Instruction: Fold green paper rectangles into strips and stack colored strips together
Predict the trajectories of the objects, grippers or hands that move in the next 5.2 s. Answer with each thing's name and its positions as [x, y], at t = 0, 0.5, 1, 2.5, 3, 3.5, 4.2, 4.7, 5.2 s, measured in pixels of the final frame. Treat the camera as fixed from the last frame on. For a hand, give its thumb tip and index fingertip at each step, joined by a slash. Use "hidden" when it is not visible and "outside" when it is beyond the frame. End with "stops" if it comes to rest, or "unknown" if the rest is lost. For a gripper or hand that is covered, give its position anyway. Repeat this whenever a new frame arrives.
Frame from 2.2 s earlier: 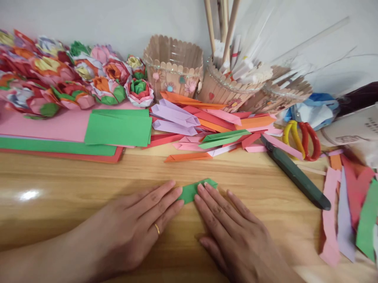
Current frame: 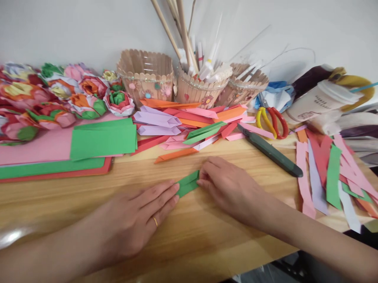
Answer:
green folded paper strip: [187, 184] [186, 184] [185, 185] [179, 184] [180, 184] [182, 183] [177, 187] [172, 183] [172, 205]
left hand: [155, 210]/[176, 202] [153, 210]/[175, 200] [156, 213]/[182, 197] [176, 194]/[170, 192] [168, 180]/[165, 187] [178, 182]/[162, 192] [152, 199]/[166, 199] [163, 189]/[164, 189] [154, 226]/[158, 223]
right hand: [203, 178]/[204, 183] [201, 178]/[203, 182] [194, 178]/[204, 179] [191, 182]/[193, 185] [186, 174]/[191, 180] [186, 172]/[191, 174] [192, 186]/[188, 174] [178, 190]/[184, 190] [190, 207]/[188, 212]

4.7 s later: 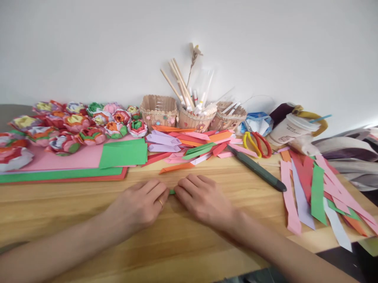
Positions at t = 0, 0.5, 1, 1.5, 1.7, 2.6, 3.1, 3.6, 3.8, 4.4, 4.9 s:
green folded paper strip: [172, 192] [172, 208] [201, 146] stops
green paper rectangle: [123, 155] [123, 155] [124, 155] [122, 156] [140, 166] [184, 199] [184, 199] [183, 198] [183, 197] [183, 197] [190, 195]
left hand: [165, 192]/[165, 195] [159, 211]/[160, 215] [115, 169]/[122, 156] [102, 154]/[112, 155] [124, 181]/[133, 176] [169, 202]/[172, 209] [162, 194]/[163, 203] [163, 191]/[164, 204] [163, 190]/[164, 204] [164, 191]/[165, 203] [170, 208]/[188, 203]
right hand: [176, 195]/[181, 197] [185, 207]/[184, 213] [219, 151]/[212, 144] [221, 156]/[215, 150] [205, 179]/[198, 164] [199, 195]/[202, 200] [199, 190]/[203, 190] [202, 190]/[203, 190] [201, 186]/[204, 188] [200, 184]/[204, 188] [200, 192]/[196, 187]

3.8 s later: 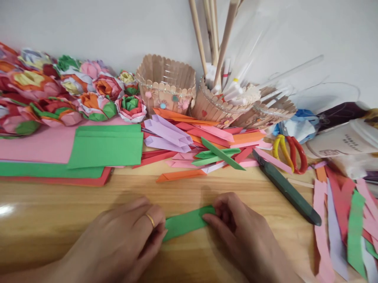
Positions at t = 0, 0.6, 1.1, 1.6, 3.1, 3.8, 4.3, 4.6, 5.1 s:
green paper rectangle: [186, 222] [186, 223] [197, 222] [188, 226] [185, 236] [194, 240] [182, 224] [184, 218] [177, 211]
left hand: [157, 217]/[157, 236] [159, 219]/[159, 237] [165, 240]/[191, 233] [166, 256]/[180, 234] [172, 248]/[175, 224] [192, 247]/[183, 238] [163, 237]/[173, 223] [155, 282]/[165, 245] outside/[164, 264]
right hand: [212, 207]/[216, 212] [211, 205]/[216, 211] [213, 226]/[206, 211] outside/[190, 228] [216, 246]/[208, 216] [200, 266]/[199, 260] [186, 255]/[185, 247] [181, 243]/[182, 237] [181, 227]/[183, 236]

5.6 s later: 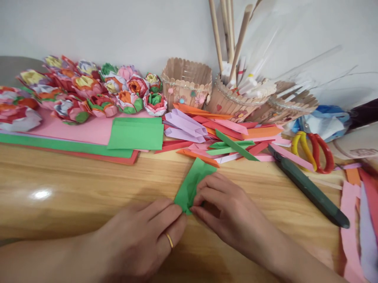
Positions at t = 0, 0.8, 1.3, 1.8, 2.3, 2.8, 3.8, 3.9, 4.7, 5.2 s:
green paper rectangle: [193, 186] [202, 197] [205, 235] [204, 236] [202, 238] [201, 238] [201, 206] [199, 202] [198, 192] [196, 189]
left hand: [175, 222]/[186, 220] [173, 219]/[183, 206] [180, 225]/[187, 210] [181, 217]/[189, 207] [187, 208]/[193, 203] [182, 212]/[193, 203] [183, 228]/[192, 225] [181, 239]/[191, 227] [182, 231]/[184, 224] [178, 222]/[180, 226]
right hand: [195, 202]/[197, 211] [196, 234]/[189, 214] [208, 195]/[211, 198] [206, 197]/[200, 197] [209, 212]/[196, 204] [208, 216]/[194, 204] [205, 227]/[200, 227] [205, 222]/[199, 223] [203, 208]/[200, 215] [203, 203]/[203, 212]

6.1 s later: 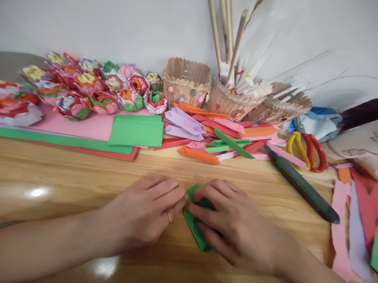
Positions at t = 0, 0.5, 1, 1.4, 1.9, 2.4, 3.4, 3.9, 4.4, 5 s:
green paper rectangle: [198, 219] [204, 222] [199, 231] [198, 232] [198, 231] [205, 204] [202, 196] stops
left hand: [181, 202]/[182, 200] [175, 211]/[188, 205] [180, 214]/[188, 205] [182, 214]/[189, 205] [176, 211]/[187, 206] [182, 221]/[186, 209] [186, 198]/[186, 207] [188, 194]/[185, 206] stops
right hand: [199, 222]/[187, 217] [203, 192]/[203, 197] [203, 204]/[194, 201] [205, 209]/[196, 208] [224, 220]/[206, 207] [226, 225]/[217, 218] [224, 205]/[221, 215] [220, 200]/[221, 212] [219, 199]/[222, 212] [222, 200]/[225, 211]

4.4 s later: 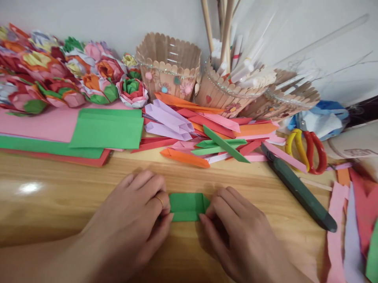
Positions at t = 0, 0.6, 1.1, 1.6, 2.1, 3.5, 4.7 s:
green paper rectangle: [186, 207] [187, 207] [186, 208] [188, 215] [182, 232] [187, 230] [187, 217]
left hand: [169, 204]/[165, 217] [169, 207]/[162, 219] [179, 221]/[188, 214] [151, 262]/[171, 228] [154, 230]/[162, 209] [167, 252]/[168, 239] [164, 211]/[163, 221]
right hand: [205, 211]/[208, 226] [209, 211]/[212, 224] [218, 234]/[201, 224] [227, 251]/[202, 222] outside/[178, 278] [213, 240]/[207, 231] [207, 214]/[207, 223]

